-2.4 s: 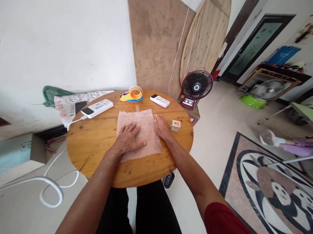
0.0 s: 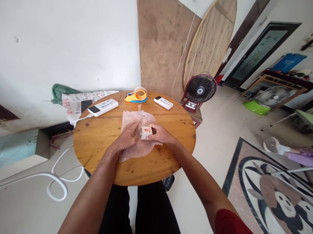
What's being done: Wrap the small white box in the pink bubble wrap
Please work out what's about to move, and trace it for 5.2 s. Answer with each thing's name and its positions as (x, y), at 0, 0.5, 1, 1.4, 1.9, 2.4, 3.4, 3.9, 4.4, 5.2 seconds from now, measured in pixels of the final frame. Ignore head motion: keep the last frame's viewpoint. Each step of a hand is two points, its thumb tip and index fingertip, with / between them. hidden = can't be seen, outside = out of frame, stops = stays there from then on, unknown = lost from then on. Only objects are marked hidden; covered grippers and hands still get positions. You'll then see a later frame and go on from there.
pink bubble wrap sheet: (139, 135) (139, 135) (139, 135) (139, 135) (139, 135) (139, 135) (140, 126) stops
left hand: (137, 137)/(140, 122) (135, 136)/(140, 122) (135, 136)/(141, 122) (137, 135)/(141, 122) (136, 136)/(141, 123) (135, 144)/(138, 135) (140, 129)/(138, 130) (141, 129)/(139, 131) (142, 131)/(140, 133) (143, 131)/(140, 129)
right hand: (146, 139)/(146, 131) (146, 138)/(145, 129) (146, 138)/(144, 128) (146, 138)/(144, 127) (146, 138)/(143, 126) (148, 138)/(145, 126) (153, 130)/(150, 126) (153, 130)/(153, 132) (153, 130)/(157, 134) (153, 130)/(153, 130)

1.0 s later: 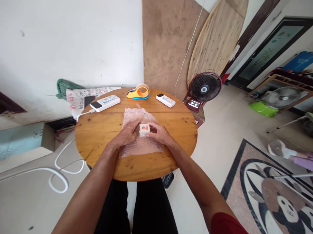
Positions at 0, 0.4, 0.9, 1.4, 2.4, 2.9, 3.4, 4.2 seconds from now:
pink bubble wrap sheet: (141, 133) (141, 133) (141, 133) (141, 133) (141, 123) stops
left hand: (136, 132)/(142, 119) (137, 132)/(142, 119) (137, 132)/(142, 120) (135, 141)/(138, 131) (140, 126)/(139, 127) (141, 126)/(139, 128) (142, 128)/(140, 130) (143, 128)/(141, 126)
right hand: (146, 135)/(145, 125) (146, 135)/(144, 124) (146, 135)/(144, 123) (149, 135)/(146, 123) (153, 128)/(151, 123) (154, 127)/(153, 130) (153, 127)/(157, 132) (153, 128)/(154, 127)

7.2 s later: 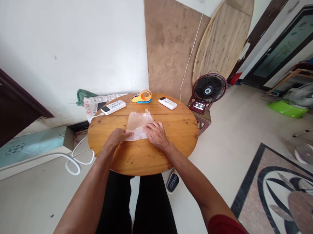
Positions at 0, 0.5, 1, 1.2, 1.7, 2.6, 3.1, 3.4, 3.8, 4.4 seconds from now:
pink bubble wrap sheet: (138, 125) (139, 125) (141, 125) (141, 125) (145, 124) (148, 125) (147, 124) (144, 122) stops
left hand: (133, 134)/(125, 138) (140, 129)/(135, 132) unknown
right hand: (146, 132)/(142, 130) (146, 132)/(142, 132) (146, 132)/(142, 132) (146, 133)/(142, 132) (152, 131)/(146, 126) (156, 128)/(158, 128) (155, 127)/(157, 131) (149, 125)/(151, 130) (150, 132)/(145, 133) (147, 133)/(145, 132)

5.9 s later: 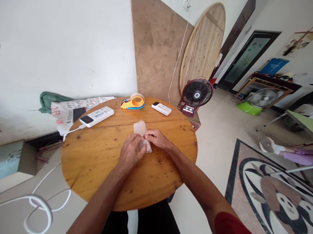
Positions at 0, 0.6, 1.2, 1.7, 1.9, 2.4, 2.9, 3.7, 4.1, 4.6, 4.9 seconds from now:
pink bubble wrap sheet: (142, 135) (141, 136) (141, 136) (142, 134) (143, 135) (143, 138) (143, 144) (144, 148) stops
left hand: (144, 144)/(144, 140) (143, 144)/(147, 139) (143, 144)/(147, 140) (143, 144)/(146, 141) (143, 144)/(145, 140) (142, 144)/(137, 134) (143, 144)/(139, 143) (140, 150)/(141, 144) (136, 156)/(139, 146) (138, 154)/(141, 145) (143, 153)/(140, 148)
right hand: (144, 137)/(144, 141) (145, 136)/(143, 139) (137, 129)/(141, 129) (139, 126)/(142, 125) (140, 128)/(141, 127) (142, 134)/(145, 133) (144, 144)/(144, 143) (147, 150)/(143, 149) (150, 156)/(142, 152) (150, 155)/(141, 152) (150, 153)/(142, 149)

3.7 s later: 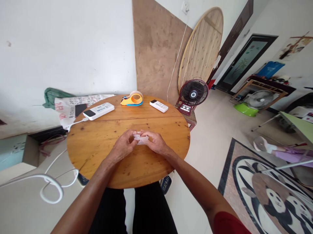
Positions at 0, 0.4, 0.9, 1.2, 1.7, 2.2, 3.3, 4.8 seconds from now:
left hand: (138, 139)/(139, 135) (134, 145)/(137, 137) (135, 144)/(138, 136) (140, 142)/(138, 138) (139, 130)/(140, 131) (141, 135)/(140, 130) (140, 135)/(139, 131) (139, 132)/(137, 132)
right hand: (144, 140)/(140, 139) (146, 146)/(139, 141) (147, 144)/(138, 141) (146, 142)/(139, 139) (141, 137)/(139, 132) (142, 135)/(139, 134) (142, 134)/(138, 132) (141, 140)/(138, 132)

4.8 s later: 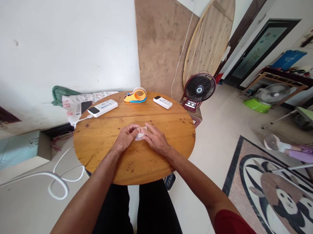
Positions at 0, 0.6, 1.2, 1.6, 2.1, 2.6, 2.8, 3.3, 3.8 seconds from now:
left hand: (143, 129)/(141, 129) (142, 130)/(141, 129) (143, 130)/(141, 129) (142, 130)/(141, 128) (141, 129)/(139, 126) (136, 127)/(134, 123) (137, 128)/(136, 124) (138, 128)/(136, 124) (141, 130)/(138, 127)
right hand: (144, 137)/(141, 129) (143, 136)/(141, 132) (145, 135)/(143, 131) (148, 133)/(143, 128) (148, 133)/(145, 131) (151, 131)/(147, 127) (149, 132)/(146, 128) (148, 135)/(143, 131) (147, 134)/(143, 131)

